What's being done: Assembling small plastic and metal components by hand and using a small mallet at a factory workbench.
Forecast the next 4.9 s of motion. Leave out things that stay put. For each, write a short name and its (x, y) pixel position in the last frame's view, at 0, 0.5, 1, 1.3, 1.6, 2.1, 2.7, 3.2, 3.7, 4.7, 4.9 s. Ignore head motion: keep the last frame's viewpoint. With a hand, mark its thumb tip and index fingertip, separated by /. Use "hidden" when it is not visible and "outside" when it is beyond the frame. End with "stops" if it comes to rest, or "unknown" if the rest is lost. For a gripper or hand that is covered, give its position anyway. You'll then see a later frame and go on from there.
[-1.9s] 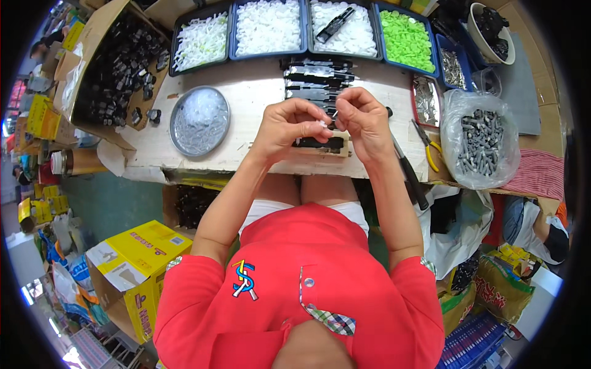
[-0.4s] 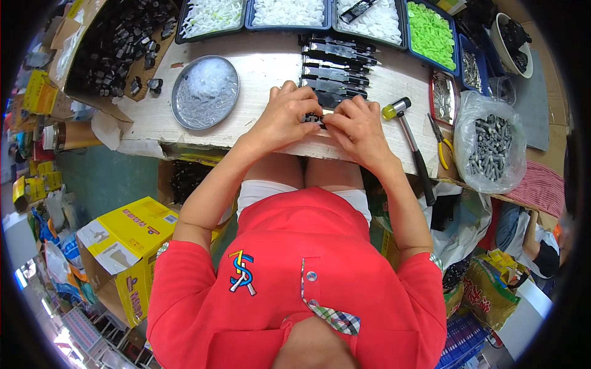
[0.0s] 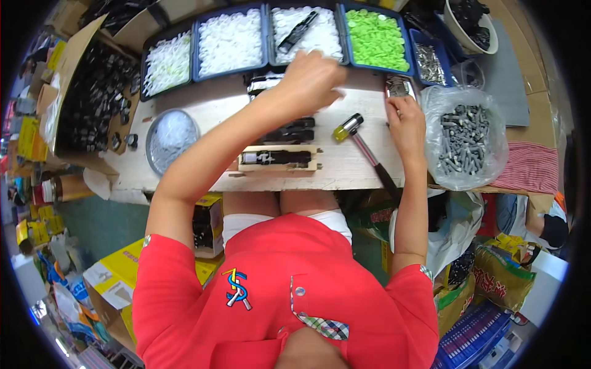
small green plastic gear: hidden hidden (329, 80) (286, 142) (274, 145) (270, 146) (268, 144) (274, 156) stops
thin metal pin: hidden hidden (385, 106) (302, 129) (282, 139) (276, 140) (272, 144) hidden hidden hidden hidden
left hand: (336, 95)/(330, 87) (362, 46)/(366, 48) (326, 84)/(334, 72) (278, 142)/(283, 128) (270, 150)/(269, 140) (268, 152)/(264, 144) (263, 148)/(265, 140) (268, 158)/(266, 150) (274, 160)/(273, 156) (255, 125)/(253, 114) (182, 60)/(177, 55)
right hand: (389, 106)/(389, 102) (400, 102)/(396, 99) (388, 103)/(388, 95) (306, 124)/(306, 115) (288, 130)/(290, 122) (281, 129)/(283, 122) (284, 142)/(281, 136) (294, 156)/(291, 153) (286, 159)/(283, 154) (452, 144)/(453, 132) (451, 142)/(454, 135)

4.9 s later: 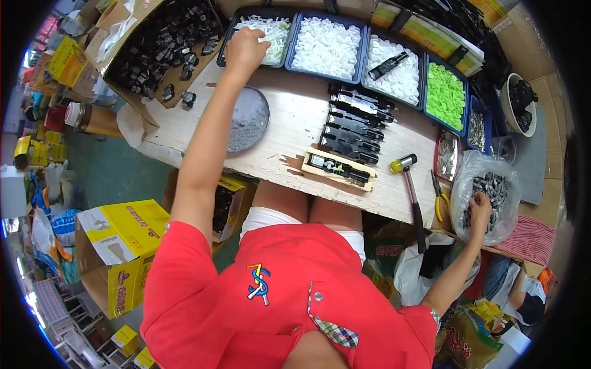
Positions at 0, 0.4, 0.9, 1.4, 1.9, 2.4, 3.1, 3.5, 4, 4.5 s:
gray cylindrical plastic part: hidden hidden hidden hidden hidden (449, 183) (350, 158) (345, 163) (362, 176) (357, 172)
thin white plastic lever: hidden (260, 34) (281, 44) (218, 92) (219, 102) (214, 106) (329, 153) (330, 159) hidden hidden
left hand: (272, 44)/(267, 36) (265, 36)/(265, 31) (282, 48)/(281, 45) (223, 93)/(219, 88) (218, 111)/(218, 109) (214, 112)/(215, 105) (320, 154)/(324, 149) (324, 161)/(329, 158) (330, 167)/(337, 151) (337, 173)/(342, 158)
right hand: (471, 202)/(475, 196) (487, 197)/(486, 198) (484, 196)/(486, 191) (489, 188)/(492, 182) (475, 182)/(477, 172) (441, 173)/(443, 161) (355, 167)/(356, 156) (354, 169)/(354, 160) (374, 179)/(371, 173) (367, 177)/(368, 173)

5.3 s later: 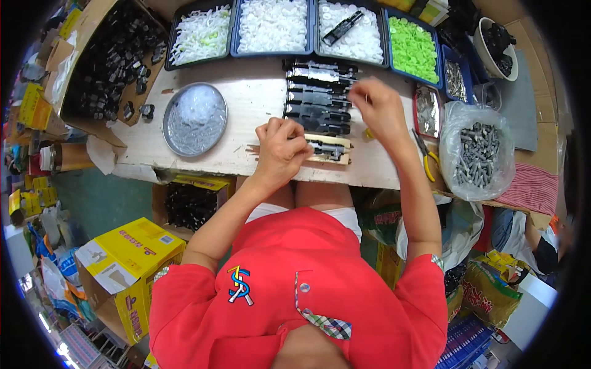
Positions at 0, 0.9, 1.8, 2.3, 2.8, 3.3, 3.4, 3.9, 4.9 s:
small mallet with yellow tip: (372, 137) (372, 137) (372, 137) (397, 166) (373, 190) (375, 187) (372, 196) (352, 187) (387, 150)
black plastic housing cover: (342, 28) (334, 125) (303, 144) (316, 148) stops
left hand: (308, 152)/(305, 151) (284, 155)/(283, 141) (281, 151)/(291, 124) (286, 151)/(307, 142) (277, 149)/(311, 141) (292, 155)/(311, 142) (292, 155)/(311, 142) (283, 144)/(305, 118) (298, 153)/(310, 141)
right hand: (355, 95)/(354, 88) (337, 135)/(335, 116) (320, 144)/(318, 125) (390, 150)/(396, 138) (360, 165)/(361, 151) (355, 162)/(360, 155) (348, 166)/(354, 162) (336, 165)/(332, 147) (367, 126)/(367, 115)

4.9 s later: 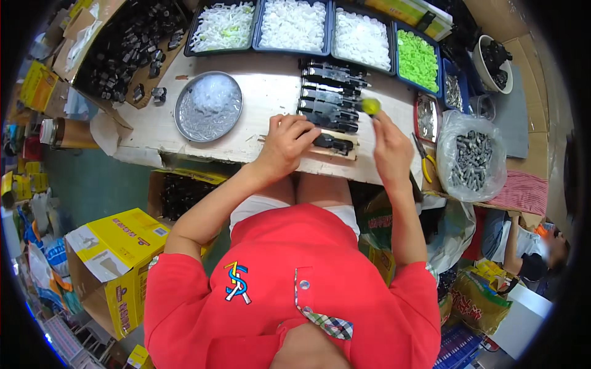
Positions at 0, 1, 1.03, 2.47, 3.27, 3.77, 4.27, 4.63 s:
small mallet with yellow tip: (392, 145) (402, 161) stops
left hand: (307, 147)/(319, 136) (194, 86)/(192, 77) (176, 89)/(174, 82) (167, 117)/(162, 108) (296, 142)/(301, 130) (295, 131)/(291, 131) (295, 41)/(291, 30) (294, 33)/(295, 26)
right hand: (373, 125)/(372, 116) outside outside (297, 151)/(288, 139) (321, 149)/(317, 136) (322, 148)/(320, 137) (425, 123)/(427, 121) (428, 121)/(427, 117)

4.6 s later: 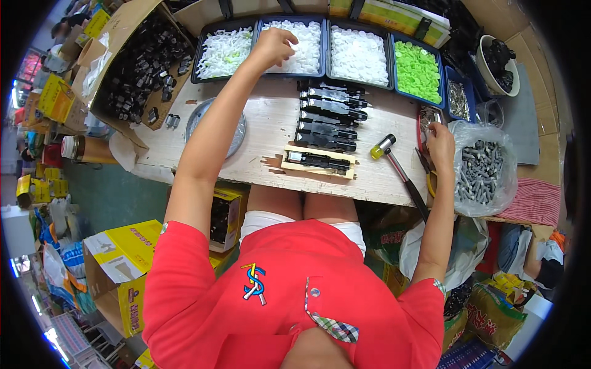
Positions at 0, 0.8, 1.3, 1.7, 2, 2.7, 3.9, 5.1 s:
small white plastic gear: hidden (318, 145) (330, 157) (323, 154) (318, 153) hidden hidden hidden
left hand: (292, 55)/(294, 48) (317, 149)/(323, 137) (329, 161)/(332, 134) (323, 160)/(326, 137) (317, 159)/(322, 147) (300, 158)/(303, 146) (343, 54)/(343, 54) (314, 162)/(313, 156)
right hand: (434, 133)/(432, 129) (401, 123)/(400, 121) (339, 150)/(339, 145) (333, 153)/(334, 148) (327, 159)/(325, 153) (314, 159)/(315, 156) (373, 145)/(376, 142) unknown

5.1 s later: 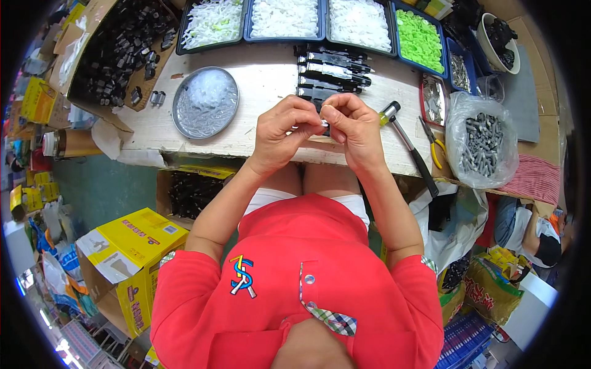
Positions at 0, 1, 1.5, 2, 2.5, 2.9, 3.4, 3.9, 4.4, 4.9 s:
small green plastic gear: hidden hidden hidden hidden hidden hidden (410, 40) (341, 120) (332, 118) (332, 118)
thin metal pin: hidden hidden hidden hidden hidden hidden hidden (352, 111) (339, 113) (340, 114)
left hand: (319, 129)/(319, 122) (311, 123)/(313, 119) (307, 133)/(308, 118) (311, 136)/(313, 120) (382, 81)/(381, 74) (399, 49)/(401, 49) (411, 37)/(414, 39) (333, 117)/(338, 108) (324, 117)/(330, 110) (323, 116)/(329, 110)

